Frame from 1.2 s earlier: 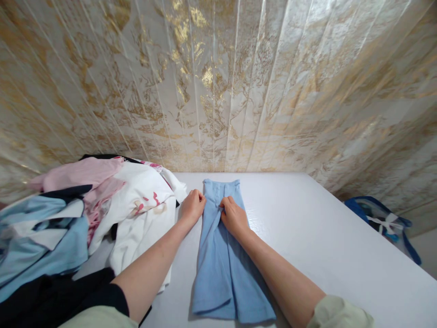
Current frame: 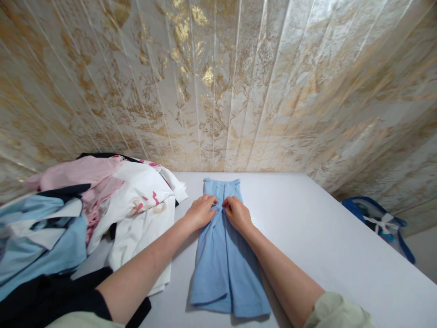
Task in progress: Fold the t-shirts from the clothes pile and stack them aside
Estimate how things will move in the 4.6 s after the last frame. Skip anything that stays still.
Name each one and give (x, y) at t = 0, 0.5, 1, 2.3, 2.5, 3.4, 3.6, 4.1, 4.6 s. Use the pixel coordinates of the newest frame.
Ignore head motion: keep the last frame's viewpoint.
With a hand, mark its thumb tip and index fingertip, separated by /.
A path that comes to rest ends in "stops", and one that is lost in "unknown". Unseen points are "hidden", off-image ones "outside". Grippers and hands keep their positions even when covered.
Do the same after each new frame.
left hand: (214, 210)/(218, 206) (217, 290)/(221, 288) (225, 304)/(228, 304) (207, 204)/(208, 194) (207, 204)/(208, 194) (211, 180)/(209, 185) (214, 181)/(210, 185) (214, 181)/(210, 181) (216, 175)/(215, 172)
right hand: (229, 206)/(224, 206) (229, 206)/(224, 205) (229, 206)/(224, 205) (221, 189)/(223, 192) (219, 188)/(222, 190) (224, 188)/(225, 190) (225, 188)/(225, 190) (225, 189)/(226, 188) (243, 181)/(240, 179)

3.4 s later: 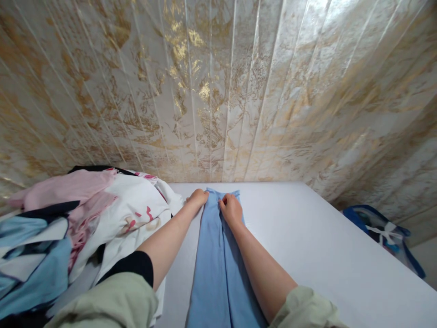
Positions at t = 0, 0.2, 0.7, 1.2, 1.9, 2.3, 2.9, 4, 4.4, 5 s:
left hand: (209, 192)/(206, 197) (211, 193)/(208, 197) (211, 193)/(208, 193) (213, 187)/(212, 184) (231, 188)/(231, 192) (215, 194)/(218, 191) (216, 201)/(215, 192) (215, 216)/(217, 217) (217, 223)/(217, 223) (213, 219)/(214, 219)
right hand: (221, 201)/(223, 203) (222, 200)/(223, 202) (223, 201)/(223, 200) (241, 193)/(238, 190) (243, 201)/(240, 196) (230, 199)/(230, 192) (222, 202)/(223, 194) (223, 221)/(223, 217) (227, 217)/(226, 217) (218, 219)/(219, 217)

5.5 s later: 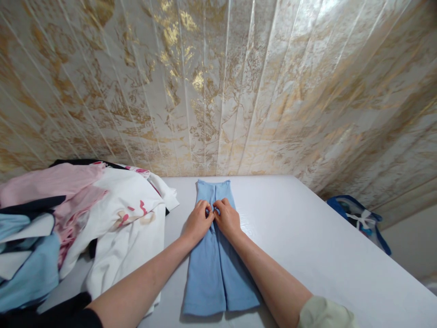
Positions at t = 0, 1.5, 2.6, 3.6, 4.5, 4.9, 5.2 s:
left hand: (210, 212)/(211, 213) (194, 204)/(196, 204) (214, 216)/(217, 212) (214, 216)/(216, 208) (210, 242)/(218, 230) (209, 300)/(219, 280) outside/(216, 320)
right hand: (215, 210)/(213, 209) (220, 212)/(216, 211) (224, 208)/(222, 209) (222, 209)/(220, 207) (230, 245)/(219, 234) (238, 277)/(222, 272) (242, 300)/(227, 299)

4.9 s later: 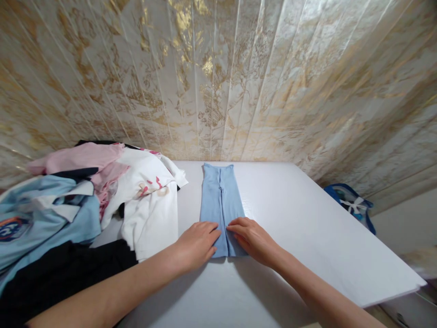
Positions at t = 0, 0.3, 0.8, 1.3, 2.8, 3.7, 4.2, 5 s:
light blue t-shirt: (223, 210) (222, 210) (223, 213) (222, 212) (223, 207) (221, 216) (220, 198) (219, 201)
left hand: (215, 248)/(222, 237) (213, 268)/(220, 260) (217, 266)/(225, 260) (223, 270)/(228, 258) (224, 246)/(228, 249) (222, 201)/(219, 202) (222, 175)/(220, 175) (205, 179)/(205, 177)
right hand: (238, 235)/(225, 232) (241, 249)/(228, 249) (241, 263)/(230, 255) (240, 260)/(230, 255) (236, 250)/(231, 249) (228, 204)/(231, 207) (225, 176)/(225, 178) (235, 181)/(236, 180)

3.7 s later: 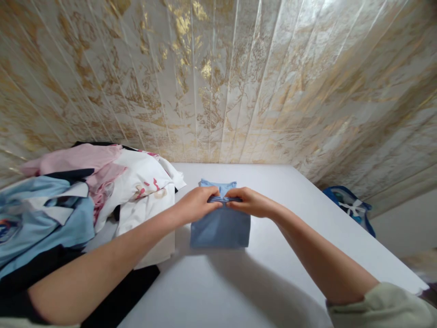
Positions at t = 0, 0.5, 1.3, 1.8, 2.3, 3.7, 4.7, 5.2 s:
light blue t-shirt: (219, 218) (219, 200) (218, 202) (218, 198) (218, 199) (218, 197) (223, 207) (239, 214)
left hand: (220, 203)/(218, 204) (221, 177)/(219, 177) (204, 181)/(204, 179) (200, 177)/(200, 174) (217, 192)/(212, 181) (217, 220)/(217, 202) (224, 221)/(231, 216) (238, 236)/(252, 225)
right hand: (227, 205)/(230, 208) (224, 177)/(224, 180) (234, 183)/(235, 182) (237, 177)/(237, 174) (222, 186)/(223, 178) (237, 211)/(226, 209) unknown

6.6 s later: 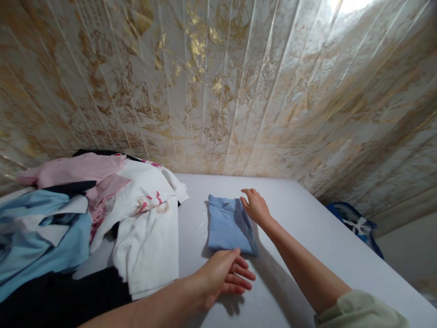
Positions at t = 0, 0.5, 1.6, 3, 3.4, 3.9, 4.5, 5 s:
light blue t-shirt: (230, 225) (228, 228) (217, 237) stops
left hand: (240, 245)/(246, 265) (231, 246)/(226, 247) (203, 206)/(202, 203) (234, 206)/(236, 208) (234, 208)/(234, 209) (231, 209)/(232, 209) (232, 208)/(232, 208) (223, 192)/(226, 189)
right hand: (242, 198)/(241, 192) (241, 225)/(238, 210) (238, 211)/(237, 205) (237, 207)/(235, 208) (236, 207)/(236, 212) (240, 209)/(237, 209) (242, 207)/(239, 207) (233, 217)/(230, 204)

